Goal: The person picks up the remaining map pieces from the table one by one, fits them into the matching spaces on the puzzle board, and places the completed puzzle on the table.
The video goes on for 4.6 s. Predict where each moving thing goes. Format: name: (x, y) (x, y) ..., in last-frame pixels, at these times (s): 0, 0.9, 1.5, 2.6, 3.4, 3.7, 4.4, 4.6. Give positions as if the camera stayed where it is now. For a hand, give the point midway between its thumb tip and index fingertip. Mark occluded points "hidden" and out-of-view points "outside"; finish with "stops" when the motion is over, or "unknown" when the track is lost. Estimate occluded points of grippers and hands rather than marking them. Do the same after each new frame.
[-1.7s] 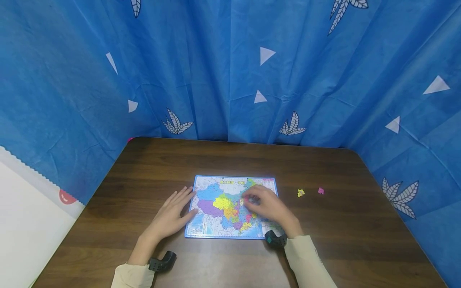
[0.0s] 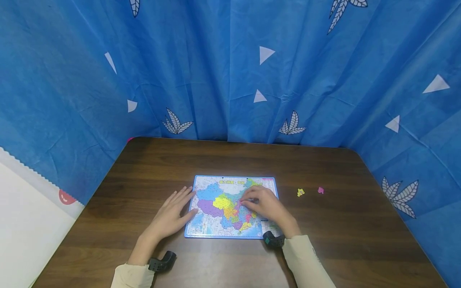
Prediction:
right hand: (240, 205) (242, 204) (260, 192) (295, 182) (302, 187) (301, 188) stops

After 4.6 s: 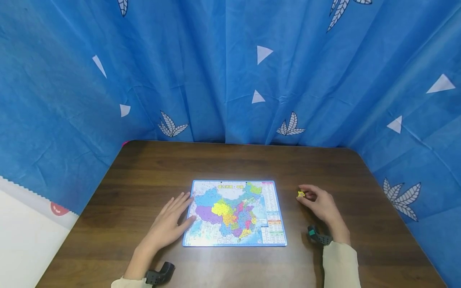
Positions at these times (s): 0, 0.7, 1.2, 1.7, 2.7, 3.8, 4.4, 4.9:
yellow map piece: (301, 194) (302, 189) (298, 189) (299, 186) (292, 185) (283, 187) (275, 188) (269, 190)
right hand: (300, 194) (302, 189) (298, 189) (298, 187) (290, 186) (280, 187) (272, 189) (265, 191)

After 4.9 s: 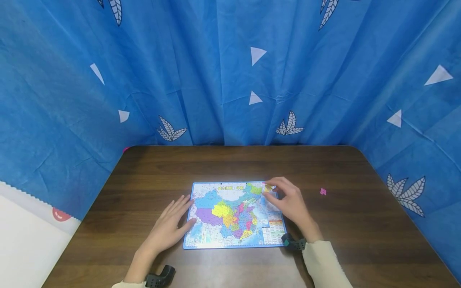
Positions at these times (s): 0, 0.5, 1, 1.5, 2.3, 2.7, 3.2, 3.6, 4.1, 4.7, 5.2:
yellow map piece: (268, 189) (261, 192) (255, 195) (250, 200) (247, 203) (246, 203) stops
right hand: (265, 191) (258, 194) (252, 198) (246, 203) (242, 207) stops

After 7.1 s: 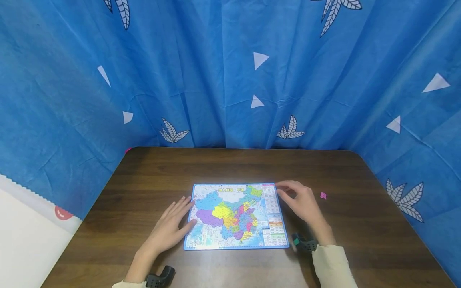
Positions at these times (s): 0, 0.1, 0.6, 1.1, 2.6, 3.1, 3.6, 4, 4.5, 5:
right hand: (277, 191) (279, 190) (287, 189) (295, 187) (309, 189) (311, 191) (314, 192) (319, 193) stops

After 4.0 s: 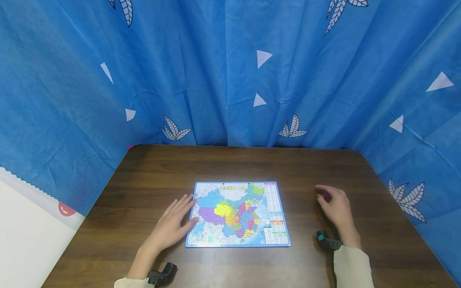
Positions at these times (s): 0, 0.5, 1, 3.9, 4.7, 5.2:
magenta map piece: (326, 195) (326, 195) (323, 194) (284, 192) (268, 194) (261, 197)
right hand: (321, 193) (323, 193) (320, 193) (279, 194) (265, 197) (257, 201)

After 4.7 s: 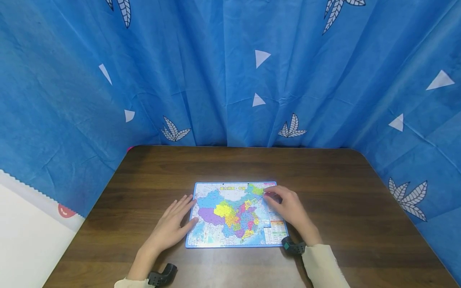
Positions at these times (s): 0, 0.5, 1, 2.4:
magenta map piece: (267, 194) (261, 197) (257, 199) (253, 201)
right hand: (264, 197) (257, 201) (254, 203) (250, 207)

